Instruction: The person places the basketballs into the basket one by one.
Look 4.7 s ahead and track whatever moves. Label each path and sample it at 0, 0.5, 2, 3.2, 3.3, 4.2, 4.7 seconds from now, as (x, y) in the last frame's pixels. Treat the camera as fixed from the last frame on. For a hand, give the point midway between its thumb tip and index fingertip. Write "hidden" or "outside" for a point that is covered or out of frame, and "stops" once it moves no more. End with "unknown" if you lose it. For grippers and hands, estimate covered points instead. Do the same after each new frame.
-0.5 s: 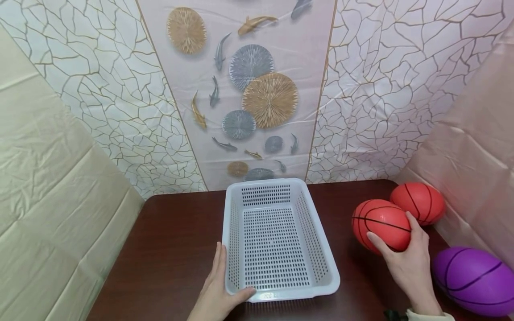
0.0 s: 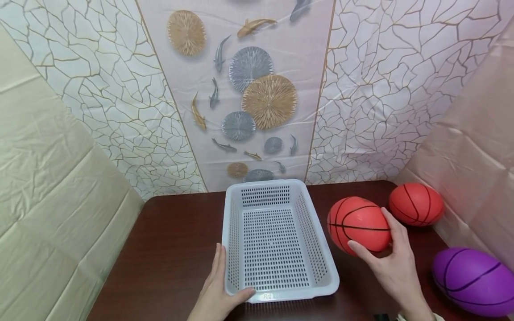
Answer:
red basketball: (359, 226) (333, 237) (300, 252) (270, 242) stops
purple basketball: (475, 282) (475, 282) (475, 282) (475, 282) (475, 282) (468, 275) (468, 273)
right hand: (371, 225) (342, 237) (304, 251) (331, 243) (342, 239) (483, 250) (479, 258)

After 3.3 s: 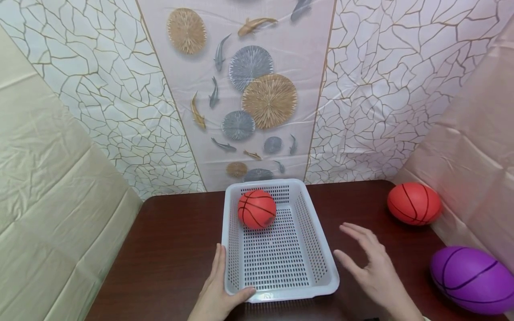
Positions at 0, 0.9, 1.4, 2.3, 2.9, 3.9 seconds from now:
purple basketball: (472, 280) (466, 273) (466, 271) (467, 271) (466, 270) (443, 253)
right hand: (342, 239) (481, 249) (476, 257) (474, 265) (473, 266) (457, 252)

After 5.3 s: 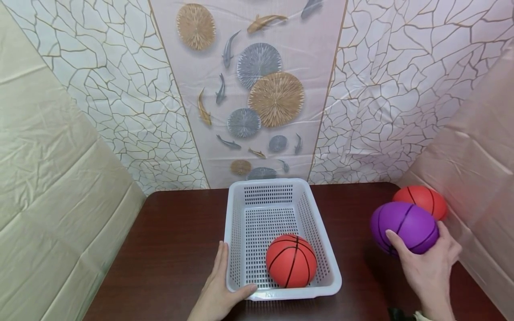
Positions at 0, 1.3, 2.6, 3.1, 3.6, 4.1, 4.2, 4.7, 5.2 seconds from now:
purple basketball: (404, 228) (359, 214) (315, 217) (278, 212) stops
right hand: (417, 227) (377, 212) (333, 214) (332, 216) (358, 214) (405, 204) (416, 201) (431, 194) (429, 197)

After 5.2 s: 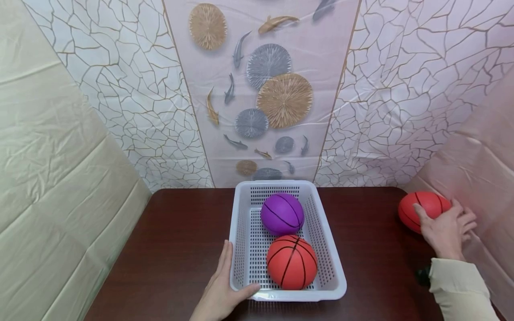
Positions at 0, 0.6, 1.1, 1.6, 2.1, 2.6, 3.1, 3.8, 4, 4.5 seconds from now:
right hand: (438, 203) (436, 200) (437, 201) (432, 203) (427, 202) (420, 206) (426, 209) (438, 215) stops

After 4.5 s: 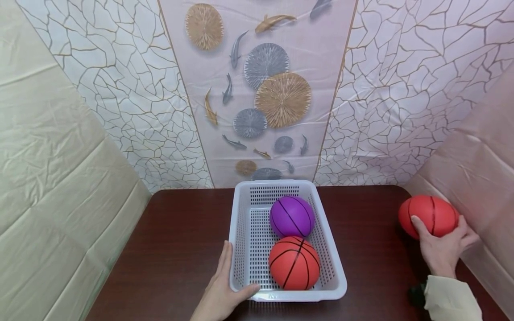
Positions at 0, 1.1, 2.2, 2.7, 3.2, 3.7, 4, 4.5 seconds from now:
red basketball: (429, 218) (423, 215) (414, 209) (405, 204) (399, 202) (391, 200) (384, 200) (371, 200)
right hand: (440, 215) (440, 216) (430, 208) (423, 203) (418, 201) (411, 200) (405, 200) (392, 200)

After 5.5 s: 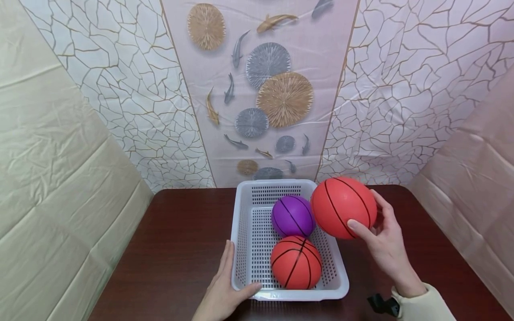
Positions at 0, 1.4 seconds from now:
red basketball: (344, 208) (320, 221)
right hand: (364, 204) (358, 218)

